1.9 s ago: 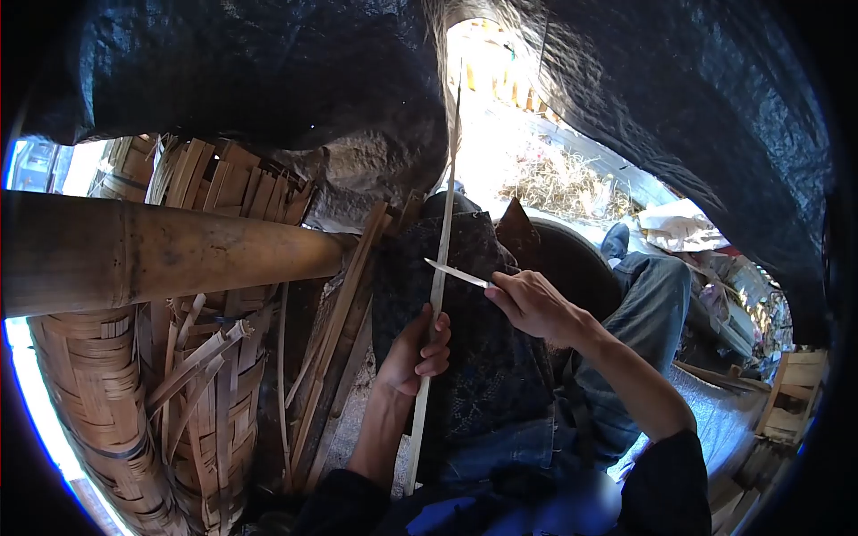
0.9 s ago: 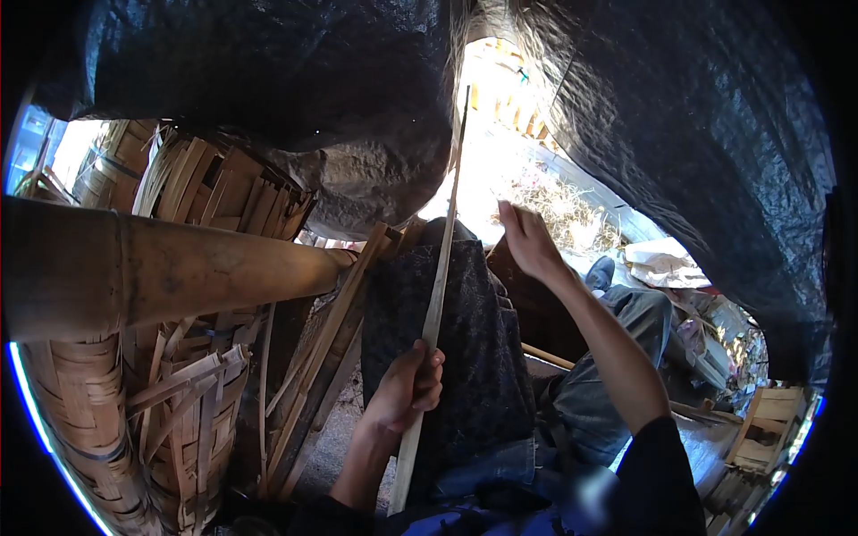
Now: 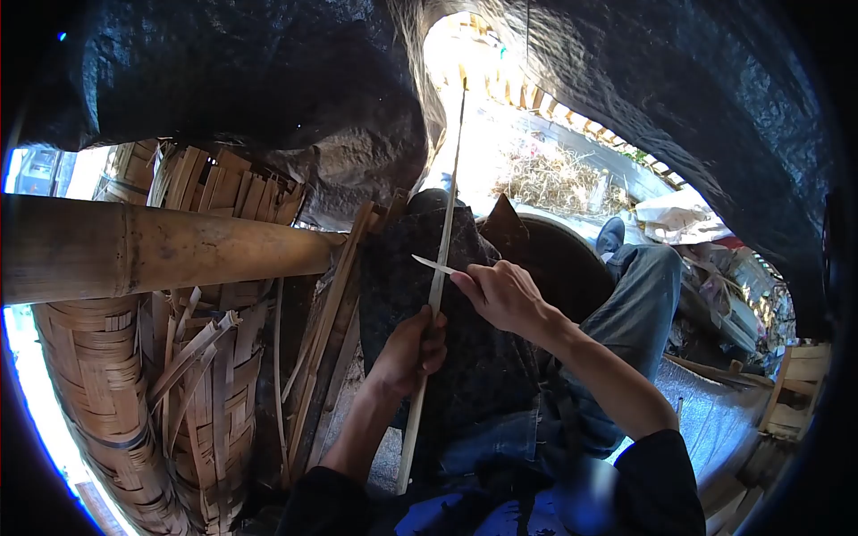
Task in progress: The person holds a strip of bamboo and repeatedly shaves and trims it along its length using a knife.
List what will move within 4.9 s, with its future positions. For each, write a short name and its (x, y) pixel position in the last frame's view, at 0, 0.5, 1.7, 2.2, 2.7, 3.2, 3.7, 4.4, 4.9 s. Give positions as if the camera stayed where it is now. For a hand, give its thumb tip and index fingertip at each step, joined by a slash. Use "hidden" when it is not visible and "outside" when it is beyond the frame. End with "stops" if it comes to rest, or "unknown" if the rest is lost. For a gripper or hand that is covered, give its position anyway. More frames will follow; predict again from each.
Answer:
long thin bamboo strip: (437, 285) (435, 293) (429, 298) (439, 281) (450, 285) (448, 281) (446, 268) (470, 291) (450, 286)
knife with blue handle: (446, 269) (445, 219) (448, 284) (452, 263) (461, 269) (459, 275) (457, 281) (471, 207) (453, 273)
left hand: (423, 306)/(441, 324) (424, 312)/(436, 331) (422, 307)/(433, 324) (430, 308)/(443, 324) (443, 308)/(453, 324) (435, 316)/(449, 328) (431, 305)/(455, 309) (457, 321)/(471, 322) (439, 310)/(462, 315)
right hand: (457, 276)/(481, 289) (455, 228)/(477, 240) (451, 290)/(478, 296) (462, 266)/(488, 287) (458, 274)/(490, 293) (488, 166)/(511, 200) (457, 287)/(491, 303) (474, 214)/(507, 236) (463, 277)/(491, 295)

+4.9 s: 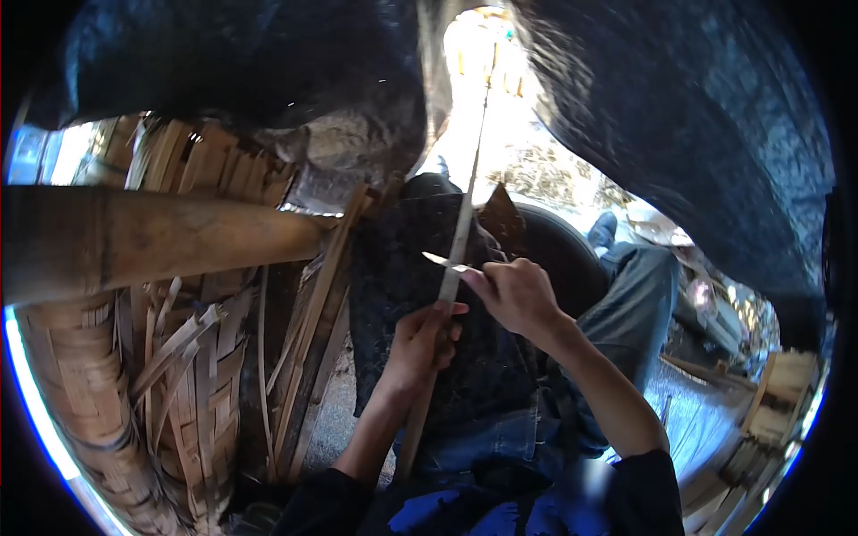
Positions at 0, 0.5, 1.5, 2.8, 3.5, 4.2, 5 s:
long thin bamboo strip: (452, 279) (460, 266) (435, 259) (431, 255) (449, 260) (442, 258) (445, 264)
knife with blue handle: (456, 265) (468, 195) (445, 273) (435, 203) (491, 278) (466, 278) (470, 284)
left hand: (441, 304)/(463, 309) (446, 314)/(465, 317) (419, 302)/(442, 312) (421, 304)/(441, 316) (435, 303)/(450, 305) stops
right hand: (467, 270)/(493, 289) (468, 196)/(501, 229) (441, 281)/(474, 286) (446, 207)/(464, 229) (496, 287)/(504, 270) (475, 293)/(509, 291) (483, 302)/(512, 307)

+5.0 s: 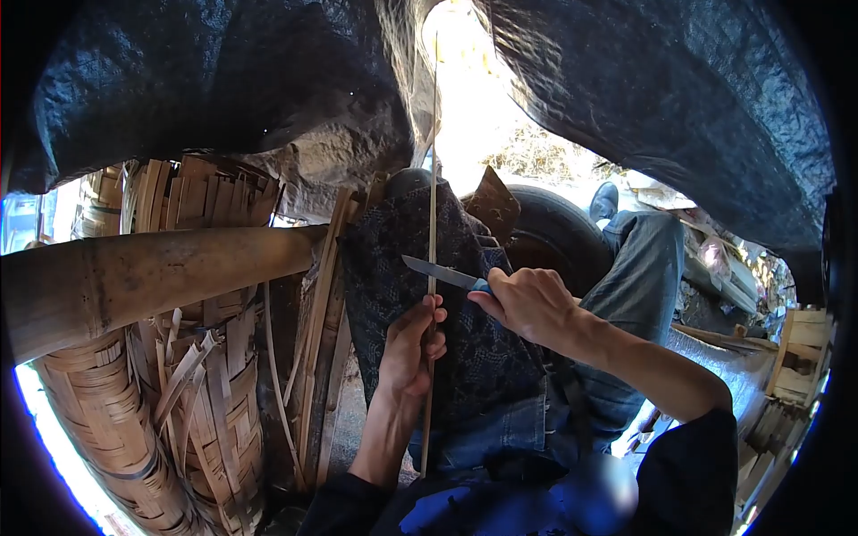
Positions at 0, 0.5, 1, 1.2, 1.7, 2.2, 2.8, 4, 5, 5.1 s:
long thin bamboo strip: (432, 261) (433, 259) (436, 262) (427, 250) (425, 261) (419, 253) (434, 250) (434, 252) (442, 240) (442, 243)
knife with blue handle: (459, 279) (457, 268) (461, 200) (436, 172) (444, 269) (435, 264) (456, 261) (462, 262) (461, 221) (461, 217)
left hand: (425, 302)/(437, 300) (424, 299)/(438, 299) (428, 301)/(443, 302) (414, 297)/(431, 301) (416, 298)/(433, 301) (412, 294)/(429, 299) (424, 298)/(442, 300) (423, 297)/(447, 314) stops
right hand: (473, 295)/(506, 297) (479, 279)/(511, 288) (474, 226)/(494, 223) (460, 187)/(481, 213) (460, 281)/(499, 285) (450, 275)/(487, 269) (470, 272)/(504, 274) (478, 273)/(500, 278) (482, 171)/(504, 197) (481, 229)/(505, 245)

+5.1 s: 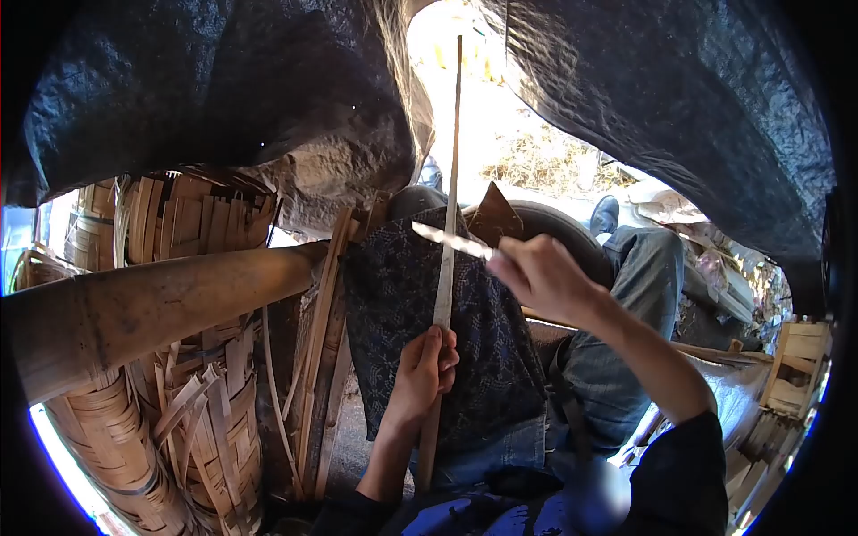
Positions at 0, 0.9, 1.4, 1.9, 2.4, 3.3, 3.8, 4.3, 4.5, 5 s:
long thin bamboo strip: (446, 271) (460, 279) (451, 282) (457, 272) (436, 290) (441, 321) (441, 319) (441, 314) (444, 314) (444, 321)
knife with blue handle: (466, 245) (477, 184) (472, 288) (473, 295) (462, 235) (455, 272) (450, 291) (448, 266) (467, 314) (453, 294)
left hand: (434, 326)/(455, 344) (449, 333)/(465, 351) (445, 332)/(461, 349) (449, 331)/(465, 346) (426, 337)/(444, 353) (433, 350)/(444, 367) (431, 346)/(443, 362) (429, 348)/(443, 365) (435, 347)/(450, 364) (438, 347)/(452, 362)
right hand: (488, 259)/(511, 273) (494, 202)/(516, 225) (482, 303)/(515, 304) (485, 308)/(516, 311) (477, 252)/(502, 265) (474, 279)/(499, 288) (465, 308)/(499, 313) (468, 278)/(494, 290) (478, 325)/(512, 331) (466, 306)/(503, 310)

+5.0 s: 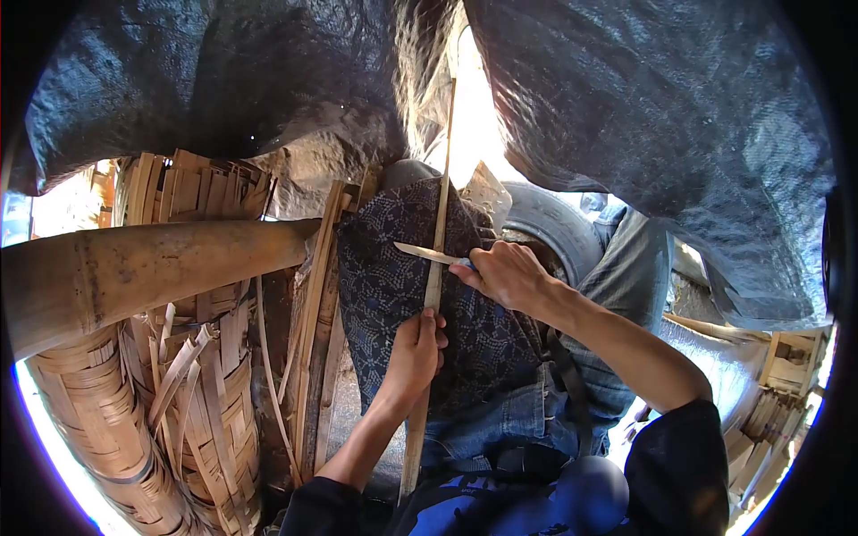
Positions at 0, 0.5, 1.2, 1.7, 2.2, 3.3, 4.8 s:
long thin bamboo strip: (434, 284) (423, 276) (423, 278) (418, 273) (419, 270) (423, 274) (414, 280)
knife with blue handle: (442, 259) (449, 259) (431, 270) (425, 258) (423, 194) hidden (427, 193)
left hand: (428, 309)/(444, 325) (409, 306)/(433, 321) (411, 298)/(438, 312) (412, 298)/(437, 311) (405, 303)/(436, 313) (410, 310)/(440, 323) (407, 308)/(426, 315)
right hand: (455, 269)/(491, 273) (465, 268)/(491, 277) (434, 278)/(476, 281) (425, 264)/(466, 267) (434, 202)/(472, 231) (432, 152)/(471, 178) (427, 199)/(466, 216)

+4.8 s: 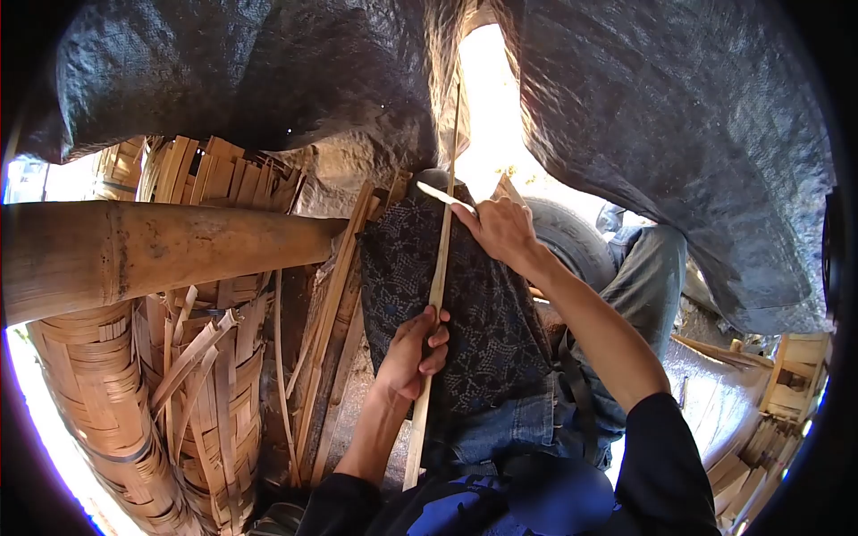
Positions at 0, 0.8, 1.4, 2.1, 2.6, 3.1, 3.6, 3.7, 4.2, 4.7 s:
long thin bamboo strip: (438, 284) (457, 280) (456, 276) (460, 275) (464, 265) (458, 267) stops
knife with blue handle: (454, 202) (465, 298) (465, 288) (472, 293) (498, 233) (470, 291) (481, 299) (479, 299) (469, 271) (479, 291)
left hand: (430, 311)/(447, 319) (443, 307)/(462, 313) (448, 305)/(463, 308) stops
right hand: (455, 208)/(490, 227) (464, 308)/(510, 320) (461, 297)/(504, 306) (487, 313)/(514, 310) (514, 253)/(533, 271) (482, 304)/(508, 309) (499, 309)/(524, 316) (497, 310)/(522, 316) (477, 294)/(506, 294) (497, 304)/(520, 308)

